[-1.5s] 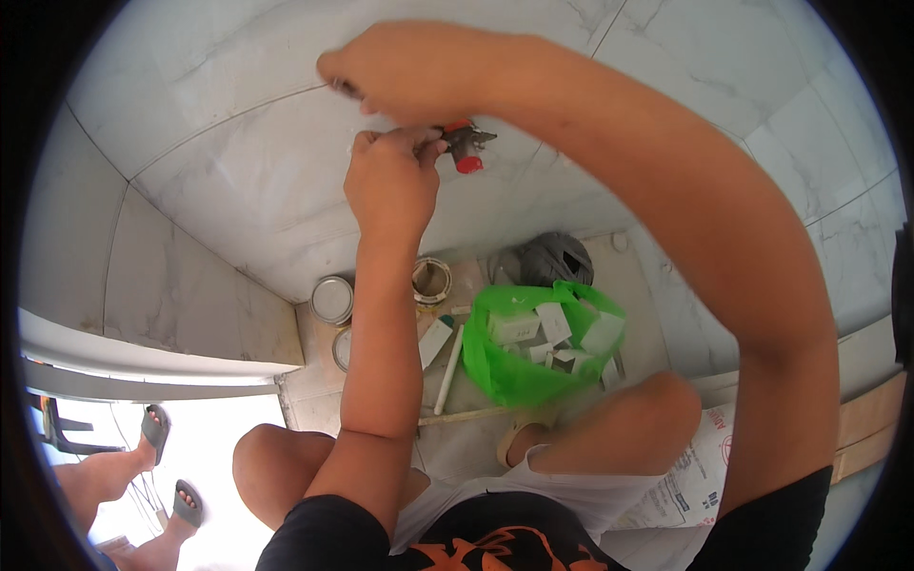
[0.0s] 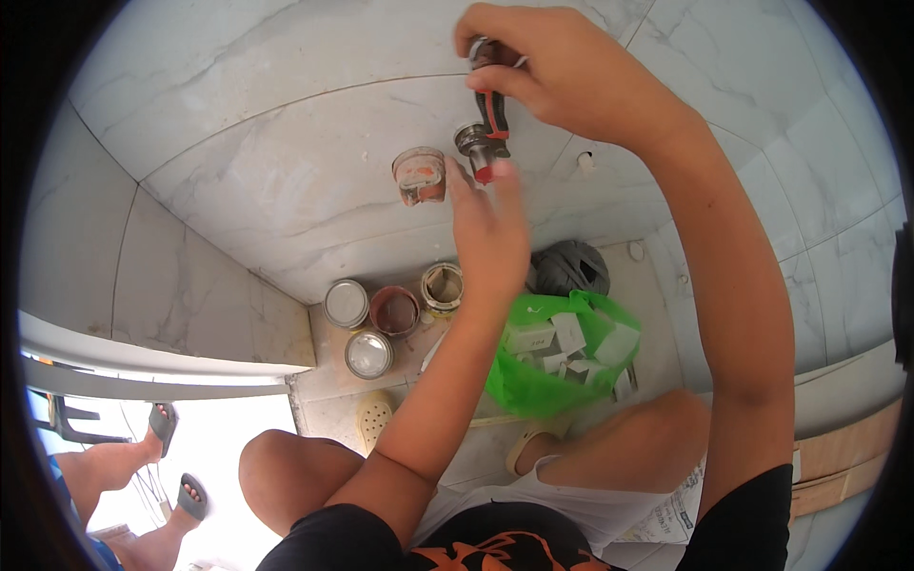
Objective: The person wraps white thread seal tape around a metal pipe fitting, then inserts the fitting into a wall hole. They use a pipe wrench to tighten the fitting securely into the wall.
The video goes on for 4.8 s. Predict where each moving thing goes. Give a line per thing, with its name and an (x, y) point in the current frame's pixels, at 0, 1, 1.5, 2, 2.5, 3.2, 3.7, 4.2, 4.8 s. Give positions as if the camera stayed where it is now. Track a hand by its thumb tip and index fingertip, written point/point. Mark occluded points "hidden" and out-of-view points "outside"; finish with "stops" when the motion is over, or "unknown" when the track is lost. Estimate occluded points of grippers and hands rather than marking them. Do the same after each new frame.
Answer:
red and black pipe wrench: (490, 97) (479, 91) (555, 129) (531, 178) (558, 172) (381, 109) (450, 71) (378, 109) (352, 131)
left hand: (492, 163)/(465, 157) (457, 136)/(479, 141) (475, 136)/(485, 143) (480, 148)/(486, 152) (479, 169)/(499, 160) (439, 142)/(509, 138) (446, 129)/(510, 129) (457, 153)/(502, 145) (470, 165)/(476, 152)
right hand: (475, 74)/(477, 57) (464, 57)/(464, 33) (595, 104)/(603, 92) (554, 184)/(555, 182) (593, 170)/(580, 167) (350, 105)/(358, 84) (421, 31)/(427, 19) (346, 97)/(349, 75) (319, 131)/(325, 108)

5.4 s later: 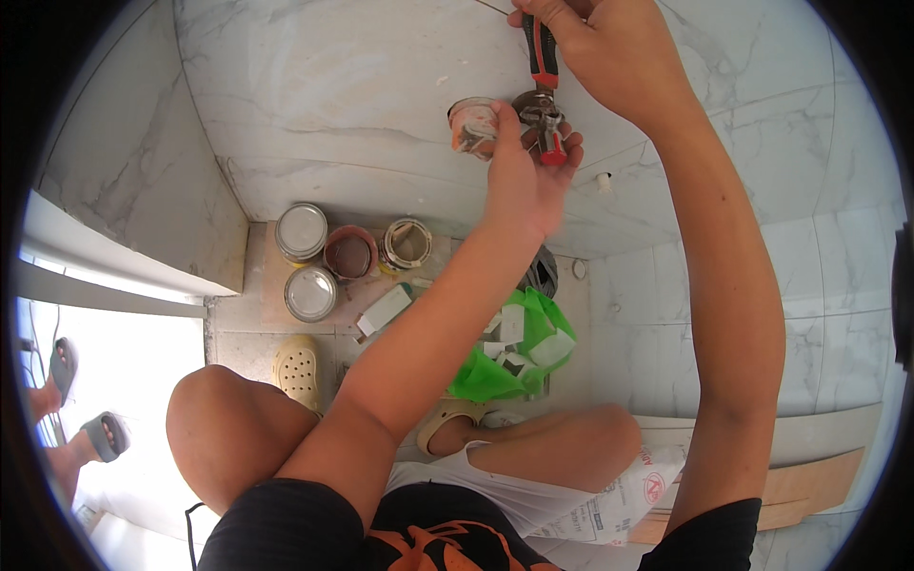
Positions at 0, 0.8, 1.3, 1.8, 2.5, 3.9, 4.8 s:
red and black pipe wrench: (540, 43) (636, 104) (635, 116) (598, 170) (463, 171) (642, 237) (592, 323)
left hand: (499, 103)/(544, 118) (532, 91)/(555, 113) (542, 89)/(557, 111) (547, 141)/(536, 130) (573, 173)/(543, 120) (531, 135)/(573, 153) (538, 104)/(535, 115)
right hand: outside (689, 97)/(705, 86) (647, 123)/(648, 102) (587, 173)/(600, 163) (467, 164)/(460, 161) (646, 244)/(644, 243) (595, 326)/(589, 328)

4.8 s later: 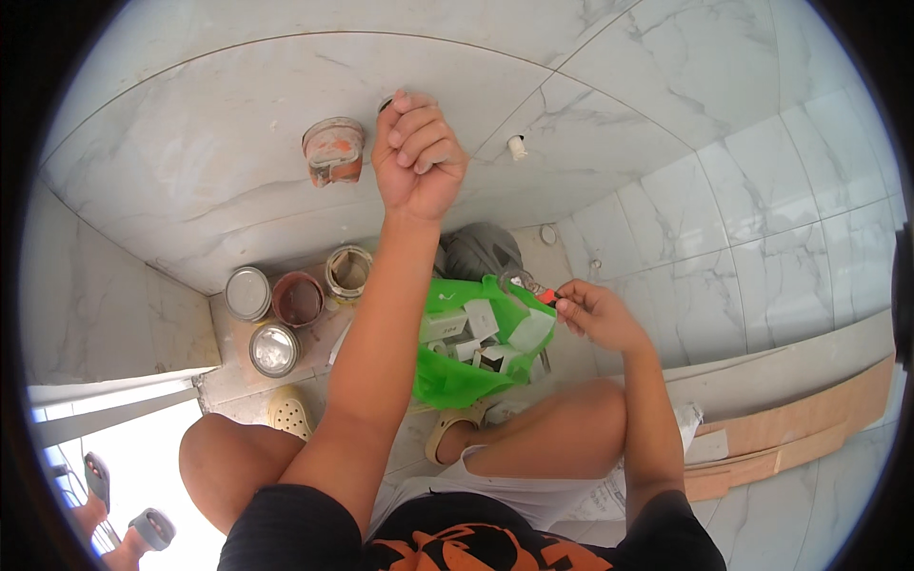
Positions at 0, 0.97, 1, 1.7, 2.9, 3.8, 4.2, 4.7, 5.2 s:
red and black pipe wrench: (554, 300) (544, 311) (547, 305) (517, 127) (290, 110) (313, 88) (335, 61) (338, 58) (405, 31)
chrome angle valve with red handle: (404, 126) (408, 137) (409, 134) (393, 132) (393, 132) (393, 132) (390, 136) (390, 138) (415, 127)
left hand: (394, 96)/(390, 111) (421, 103)/(426, 115) (419, 100)/(430, 113) (413, 123)/(417, 126) (358, 132)/(350, 117) (375, 131)/(367, 118) (391, 133)/(378, 123) (376, 134)/(442, 109) (361, 125)/(445, 102)
right hand: (558, 303)/(554, 305) (549, 316)/(551, 312) (551, 308)/(552, 305) (508, 123)/(512, 126) (270, 106)/(273, 92) (264, 75)/(262, 65) (294, 19)/(292, 16) (301, 11)/(302, 2) outside

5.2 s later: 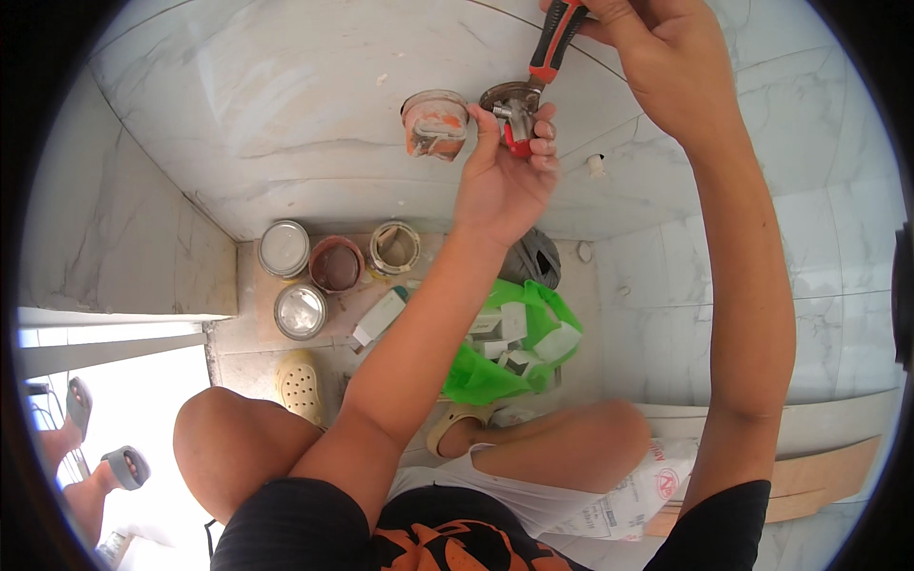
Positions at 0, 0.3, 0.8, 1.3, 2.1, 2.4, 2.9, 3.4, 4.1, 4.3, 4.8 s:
red and black pipe wrench: (558, 31) (598, 51) (615, 80) (609, 103) (590, 124) (587, 126) (578, 112) (582, 116) (590, 123) (628, 91) (639, 273)
chrome angle valve with red handle: (517, 123) (518, 127) (519, 127) (511, 128) (499, 125) (500, 125) (495, 112) (499, 110) (501, 112) (501, 112) (507, 118)
left hand: (464, 106)/(547, 106) (470, 95)/(546, 112) (485, 87)/(545, 114) (492, 95)/(523, 112) (497, 93)/(513, 111) (499, 92)/(514, 110) (468, 98)/(510, 110) (472, 97)/(502, 103) (474, 106)/(503, 129) (479, 104)/(503, 132) (497, 103)/(520, 150)
right hand: outside (655, 9)/outside (681, 67)/(680, 52) (672, 101)/(671, 89) (640, 134)/(640, 125) (636, 136)/(637, 127) (637, 126)/(631, 115) (625, 113)/(621, 111) (631, 136)/(622, 129) (675, 109)/(667, 102) (654, 233)/(647, 216)

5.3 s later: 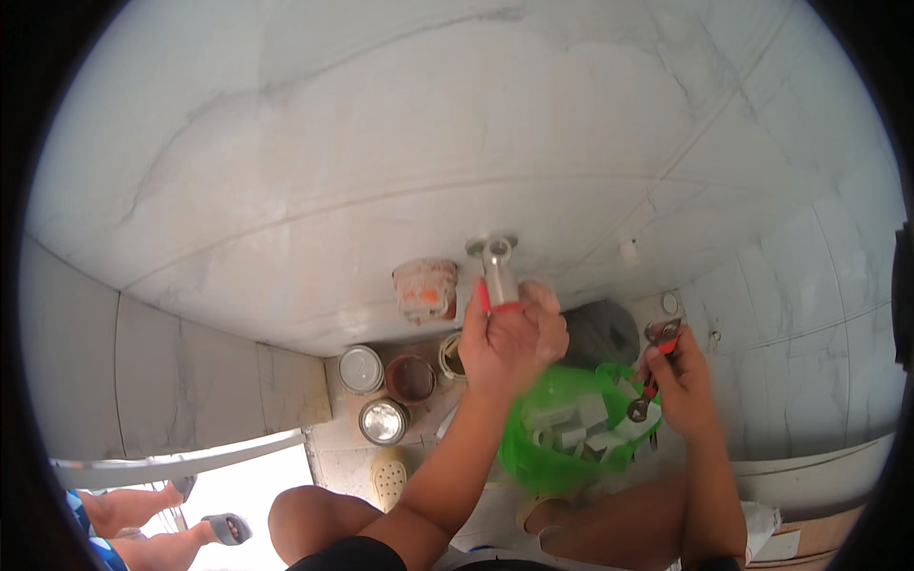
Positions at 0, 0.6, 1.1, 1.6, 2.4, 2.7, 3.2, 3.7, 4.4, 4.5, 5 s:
red and black pipe wrench: (653, 374) (646, 363) (628, 367) (472, 396) (498, 409) (395, 420) hidden (219, 550) (400, 437) (537, 375) (694, 346)
green bag of small boxes: (574, 428) (574, 428) (574, 428) (570, 420) (559, 429) (587, 486) (277, 529) (261, 550) (334, 493) stops
left hand: (461, 284)/(544, 302) (468, 299)/(523, 306) (547, 325)/(577, 319) (499, 415)/(474, 412) (506, 435)/(491, 424) (465, 452)/(428, 417) unknown
right hand: (654, 348)/(652, 331) (645, 340)/(642, 327) (626, 362)/(623, 344) (643, 375)/(653, 359) (620, 398)/(631, 372) (708, 448)/(716, 377) outside/(223, 551) (284, 521)/(268, 498) (505, 450)/(491, 425) (539, 440)/(520, 415) (686, 355)/(682, 359)

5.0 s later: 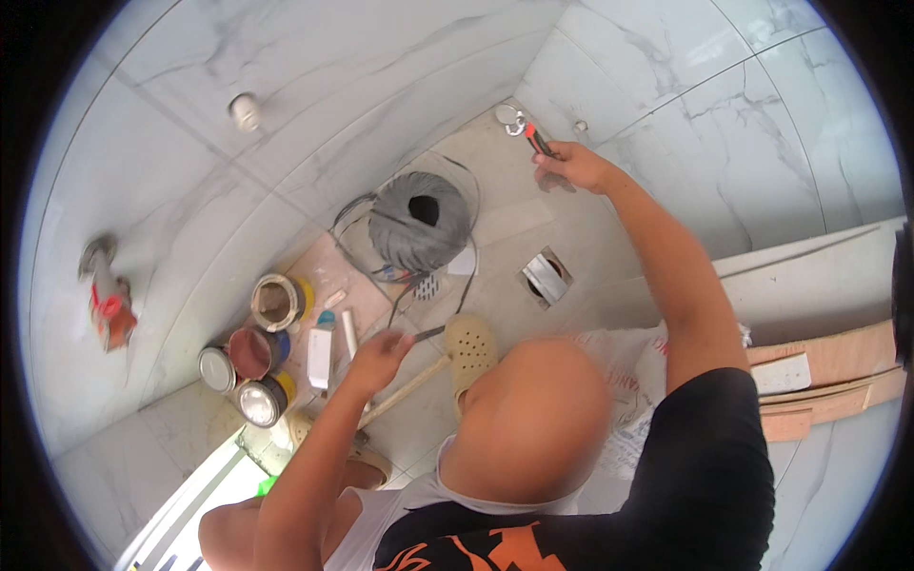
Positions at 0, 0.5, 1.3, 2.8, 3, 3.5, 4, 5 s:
red and black pipe wrench: (541, 147) (569, 172) (545, 206) (589, 150) (591, 150) (597, 151) (604, 149) (590, 116)
left hand: (413, 339)/(399, 331) (387, 364)/(373, 358) (381, 340)/(363, 321) (429, 269)/(414, 209) (432, 270)/(413, 210) (435, 270)/(410, 212) (436, 266)/(417, 209) (439, 265)/(420, 209)
right hand: (534, 163)/(536, 168) (559, 172)/(565, 177) (543, 212)/(553, 201) (582, 141)/(590, 134) (580, 141)/(592, 139) (585, 140)/(596, 142) (585, 137)/(601, 139) (595, 113)/(578, 104)

